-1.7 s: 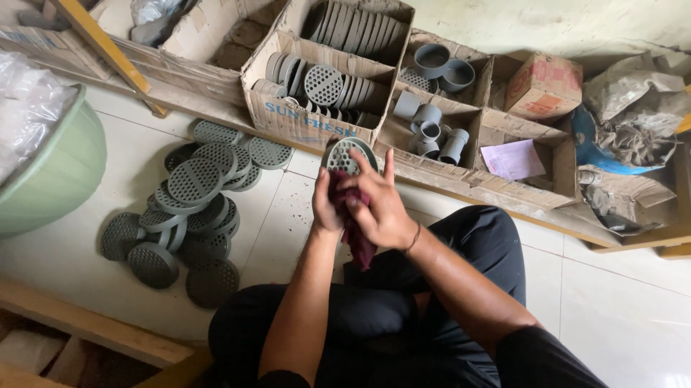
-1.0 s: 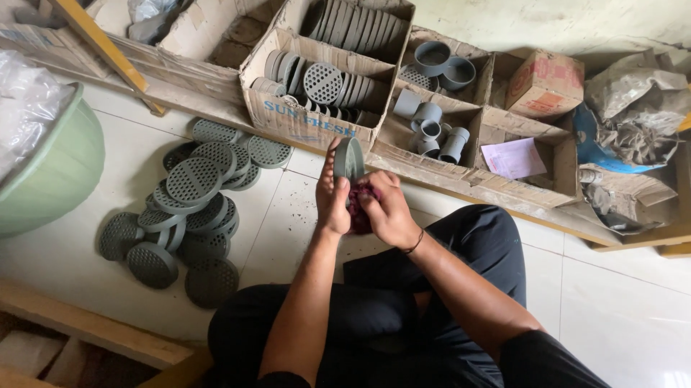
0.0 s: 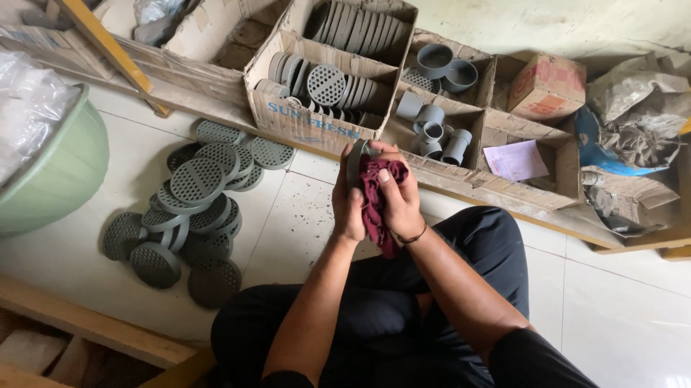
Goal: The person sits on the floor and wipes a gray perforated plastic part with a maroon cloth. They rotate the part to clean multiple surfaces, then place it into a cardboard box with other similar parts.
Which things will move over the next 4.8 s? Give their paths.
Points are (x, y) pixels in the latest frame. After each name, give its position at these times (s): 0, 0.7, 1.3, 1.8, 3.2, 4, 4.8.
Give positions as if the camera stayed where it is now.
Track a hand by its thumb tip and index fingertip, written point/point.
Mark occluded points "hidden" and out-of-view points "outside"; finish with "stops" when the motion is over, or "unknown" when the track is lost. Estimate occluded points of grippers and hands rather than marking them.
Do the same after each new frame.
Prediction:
gray perforated plastic disc: (360, 167) (355, 165) (346, 165) (334, 167) (352, 167) (358, 167) (351, 164)
maroon cloth: (377, 200) (367, 205) (354, 207) (351, 192) (349, 212) (346, 201) (362, 221)
left hand: (356, 189)/(345, 142) (346, 183)/(339, 143) (333, 183)/(331, 142) (308, 175)/(320, 141) (318, 169)/(356, 149) (331, 169)/(357, 155) (334, 180)/(340, 140)
right hand: (382, 169)/(370, 166) (368, 183)/(362, 176) (354, 199)/(356, 191) (357, 182)/(360, 176) (349, 217)/(357, 203) (347, 206)/(344, 198) (358, 200)/(360, 194)

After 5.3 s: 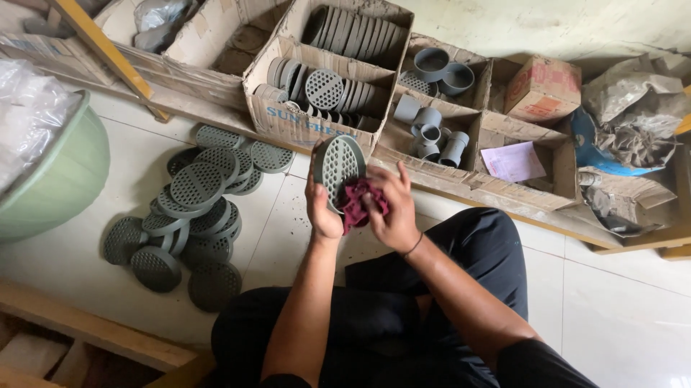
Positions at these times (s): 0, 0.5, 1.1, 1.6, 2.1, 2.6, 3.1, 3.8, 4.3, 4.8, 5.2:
gray perforated plastic disc: (339, 171) (353, 175) (352, 186) (365, 199) (367, 181) (364, 215) (363, 184) (364, 205) (364, 182) (358, 184) (362, 203)
maroon cloth: (362, 202) (398, 161) (384, 172) (378, 178) (404, 177) (376, 188) (404, 184) (390, 185) (400, 181) (391, 183) (383, 182)
left hand: (320, 184)/(323, 140) (341, 172)/(331, 147) (344, 174)/(341, 168) (356, 183)/(355, 167) (350, 177)/(339, 172) (357, 191)/(359, 163) (336, 178)/(301, 165) (355, 187)/(347, 154) (349, 174)/(343, 153) (338, 175)/(325, 159) (350, 181)/(355, 158)
right hand: (363, 195)/(365, 188) (416, 139)/(417, 130) (358, 173)/(367, 150) (366, 183)/(364, 167) (390, 162)/(402, 153) (361, 196)/(358, 182) (384, 170)/(401, 161) (371, 184)/(378, 164) (388, 169)/(397, 154) (378, 166)/(389, 159) (366, 188)/(362, 170)

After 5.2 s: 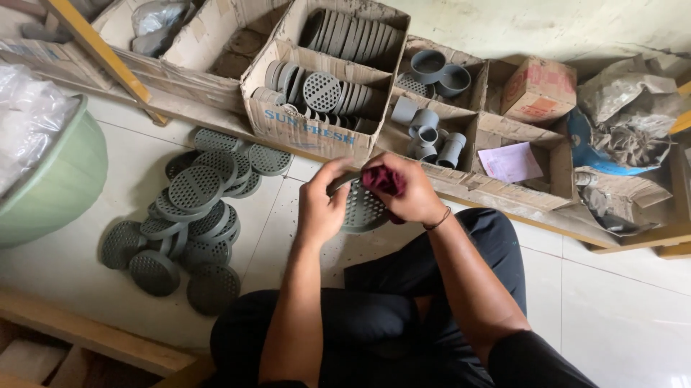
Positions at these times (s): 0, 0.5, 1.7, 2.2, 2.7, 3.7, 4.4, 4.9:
gray perforated plastic disc: (361, 203) (354, 177) (364, 178) (331, 177) (354, 188) (334, 174) stops
maroon cloth: (381, 181) (392, 187) (403, 186) (384, 210) (366, 173) (356, 208) (361, 192) (357, 200)
left hand: (348, 181)/(353, 158) (326, 174)/(304, 160) (336, 177)/(319, 163) (290, 170)/(310, 148) (326, 179)/(348, 140) (290, 164)/(315, 141) (297, 180)/(307, 140) (303, 171)/(313, 138)
right hand: (364, 188)/(360, 170) (384, 167)/(396, 161) (389, 172)/(404, 161) (374, 224)/(369, 204) (373, 191)/(358, 161) (347, 221)/(344, 216) (339, 206)/(334, 202) (347, 226)/(339, 218)

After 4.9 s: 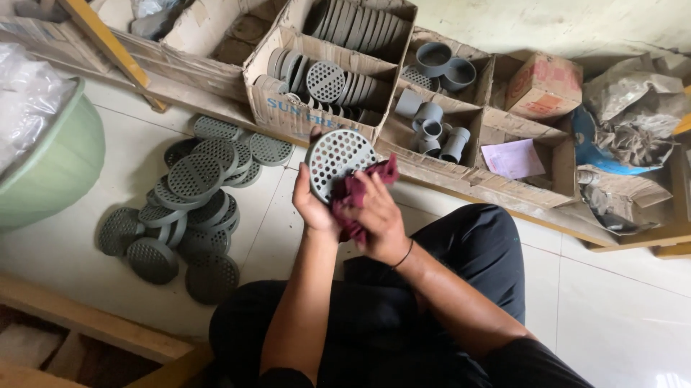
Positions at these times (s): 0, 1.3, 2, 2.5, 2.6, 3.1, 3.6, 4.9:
gray perforated plastic disc: (340, 166) (356, 183) (363, 183) (359, 188) (362, 203) (354, 185) (347, 179) (349, 172)
maroon cloth: (358, 194) (384, 179) (392, 179) (377, 200) (376, 220) (385, 199) (369, 191) (412, 126)
left hand: (304, 163)/(315, 129) (346, 164)/(347, 161) (345, 163)/(349, 155) (358, 168)/(352, 163) (370, 183)/(364, 180) (335, 159)/(332, 156) (338, 145)/(346, 144) (317, 155)/(344, 141)
right hand: (348, 220)/(340, 212) (381, 166)/(380, 143) (388, 165)/(394, 153) (363, 193)/(371, 188) (366, 208)/(376, 199) (363, 190)/(373, 174) (349, 211)/(355, 191) (430, 103)/(433, 88)

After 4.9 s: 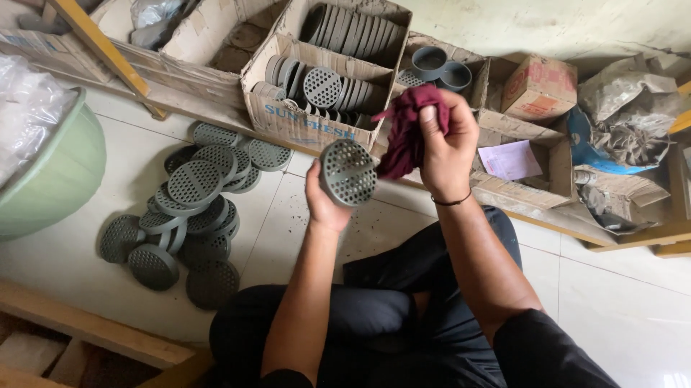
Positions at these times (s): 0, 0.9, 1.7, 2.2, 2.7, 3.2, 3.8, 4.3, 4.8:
gray perforated plastic disc: (348, 174) (336, 177) (340, 170) (348, 170) (350, 175) (245, 162) (213, 171) stops
maroon cloth: (408, 127) (346, 162) (349, 161) (350, 184) (341, 197) (398, 180) (418, 152) (412, 90) (411, 79)
left hand: (316, 158)/(342, 144) (311, 157)/(335, 147) (313, 159)/(335, 145) (314, 158)/(342, 145) (316, 149)/(351, 146) (224, 152)/(220, 162) (220, 174)/(213, 191) (270, 145)/(263, 137) (279, 133)/(277, 126)
right hand: (425, 105)/(428, 89) (348, 206)/(345, 184) (359, 170)/(355, 159) (359, 198)/(350, 194) (352, 209)/(337, 198) (403, 185)/(399, 165) (427, 139)/(417, 134) (396, 58)/(389, 56) (395, 36)/(389, 33)

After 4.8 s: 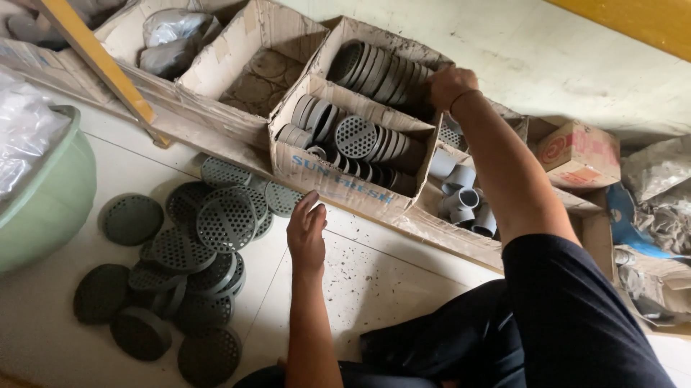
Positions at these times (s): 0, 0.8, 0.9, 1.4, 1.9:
maroon cloth: (454, 138) (453, 120) (448, 119) (450, 119) hidden
right hand: (440, 91)/(433, 86) (440, 100)/(440, 100) (429, 102)/(435, 101) (433, 98)/(417, 75) (425, 92)/(427, 74)

